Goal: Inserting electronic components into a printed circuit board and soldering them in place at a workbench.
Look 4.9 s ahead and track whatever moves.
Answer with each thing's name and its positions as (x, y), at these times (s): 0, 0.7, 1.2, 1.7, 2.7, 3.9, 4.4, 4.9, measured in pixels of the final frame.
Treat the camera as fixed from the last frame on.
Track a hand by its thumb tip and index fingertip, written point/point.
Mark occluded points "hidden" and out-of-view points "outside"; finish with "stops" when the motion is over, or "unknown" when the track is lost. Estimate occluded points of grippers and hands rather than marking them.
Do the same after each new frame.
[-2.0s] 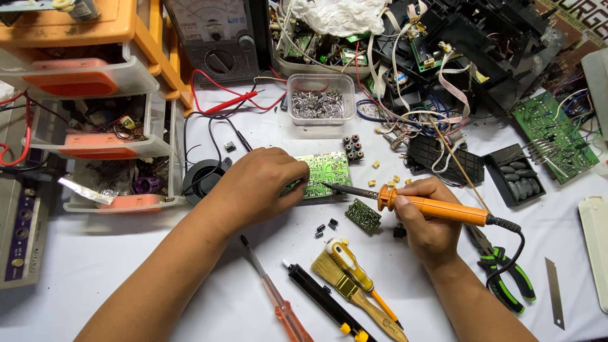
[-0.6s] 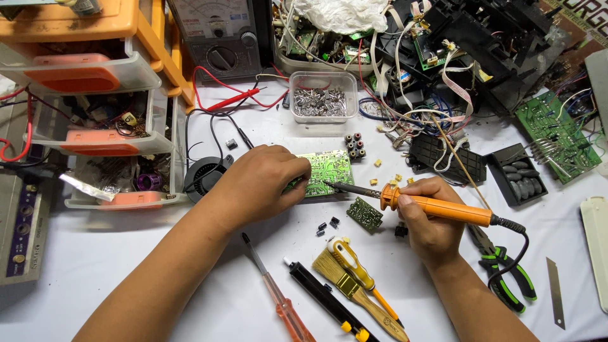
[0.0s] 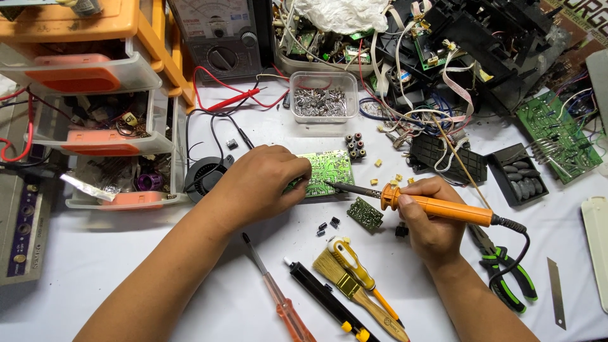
orange soldering iron: (430, 206) (429, 209) (426, 215) (432, 212) (417, 218) stops
right hand: (405, 196)/(403, 194) (405, 196)/(404, 195) (400, 203)/(400, 202) (409, 199)/(408, 198) (391, 202)/(395, 201) stops

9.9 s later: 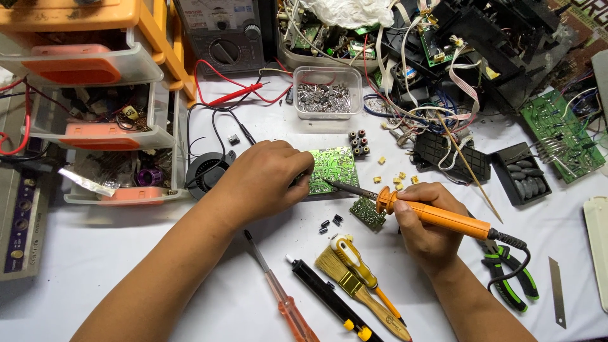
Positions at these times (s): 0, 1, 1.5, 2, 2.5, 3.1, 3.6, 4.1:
orange soldering iron: (427, 214) (426, 215) (428, 210) (435, 211) (421, 219) (411, 226) stops
right hand: (403, 201)/(403, 199) (401, 201)/(402, 200) (404, 197)/(403, 196) (410, 197)/(408, 195) (392, 203)/(395, 202) (382, 212)/(387, 204) (385, 209)/(390, 203) (386, 209)/(392, 204)

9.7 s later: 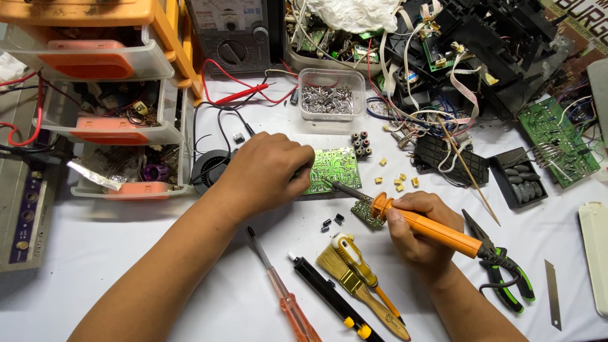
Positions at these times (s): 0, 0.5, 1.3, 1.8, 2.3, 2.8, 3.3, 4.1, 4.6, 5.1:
left hand: (307, 165)/(306, 165) (296, 154)/(298, 153) (311, 174)/(315, 166) (309, 175)/(317, 162) (309, 176)/(317, 164) (308, 176)/(316, 165) (309, 175)/(316, 164) (308, 176)/(315, 167) (309, 174)/(315, 166) (308, 167)/(308, 167)
right hand: (394, 205)/(398, 205) (409, 203)/(411, 202) (402, 206)/(404, 205) (397, 203)/(400, 204) stops

